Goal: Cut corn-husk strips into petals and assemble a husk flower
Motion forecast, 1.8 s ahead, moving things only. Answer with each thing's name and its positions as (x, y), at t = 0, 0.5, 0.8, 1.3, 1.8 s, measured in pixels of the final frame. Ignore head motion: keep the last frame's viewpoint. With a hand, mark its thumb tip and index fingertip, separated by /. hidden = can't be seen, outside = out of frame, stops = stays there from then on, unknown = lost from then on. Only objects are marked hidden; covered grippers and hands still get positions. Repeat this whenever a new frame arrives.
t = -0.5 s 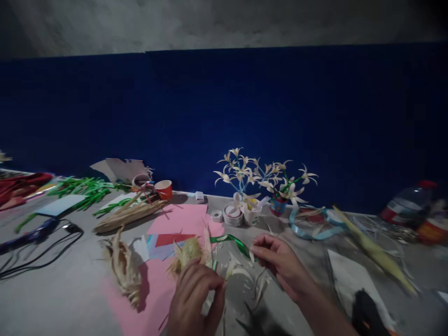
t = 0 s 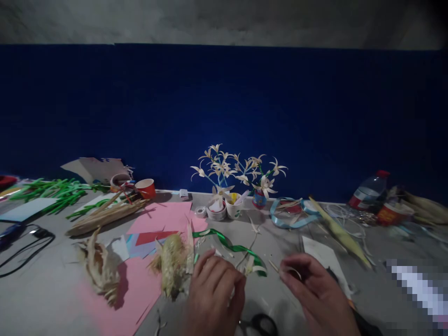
partly assembled corn-husk flower: (251, 267) (267, 274) (269, 276) stops
narrow corn-husk petal: (294, 273) (291, 299) (288, 300) (285, 299) (283, 300)
left hand: (234, 274)/(241, 288) (250, 280)/(257, 296) stops
right hand: (282, 270)/(284, 265) (278, 288)/(283, 297) (276, 287)/(279, 294) (278, 286)/(279, 292) (276, 283)/(277, 289)

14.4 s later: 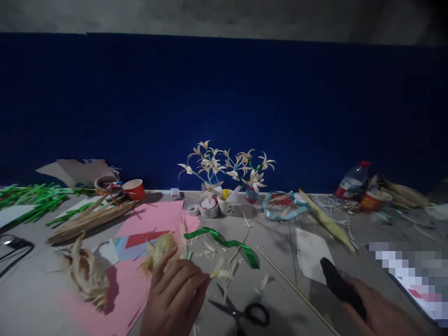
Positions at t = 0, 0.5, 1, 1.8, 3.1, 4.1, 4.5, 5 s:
black hot glue gun: (344, 289) (319, 296) stops
partly assembled corn-husk flower: (221, 273) (227, 290) (238, 297) (250, 302) (256, 297) outside outside outside
small corn-husk petal: (265, 282) (265, 282) (261, 282) (267, 290) (258, 293) (274, 318) hidden hidden
left hand: (204, 277)/(209, 287) (206, 290)/(213, 302) (216, 291)/(225, 302) (232, 294)/(237, 307) (242, 293)/(241, 305) (263, 321)/outside (270, 335)/outside outside
right hand: (346, 298)/(340, 284) (277, 280)/(275, 277) (265, 274)/(267, 281) (268, 281)/(274, 292) (263, 287)/(261, 293) (269, 301)/(271, 300) (275, 330)/(279, 332) (274, 335)/outside

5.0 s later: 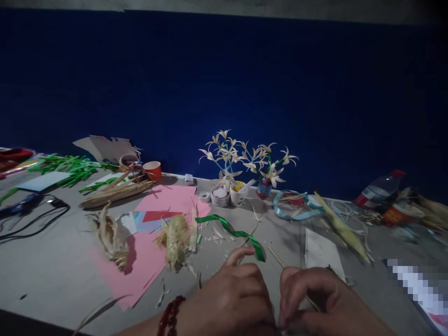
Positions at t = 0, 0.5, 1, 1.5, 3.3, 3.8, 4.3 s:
partly assembled corn-husk flower: (283, 332) (284, 328) (284, 324) (284, 320) hidden hidden (217, 289)
left hand: (280, 326)/(272, 331) (282, 326)/(271, 328) (282, 328)/(270, 330) (273, 313)/(272, 323) unknown
right hand: (283, 323)/(287, 326) outside/(285, 329) (283, 335)/(282, 326) (293, 309)/(278, 286) (256, 274)/(255, 275) (225, 240)/(223, 239) (228, 237)/(226, 238)

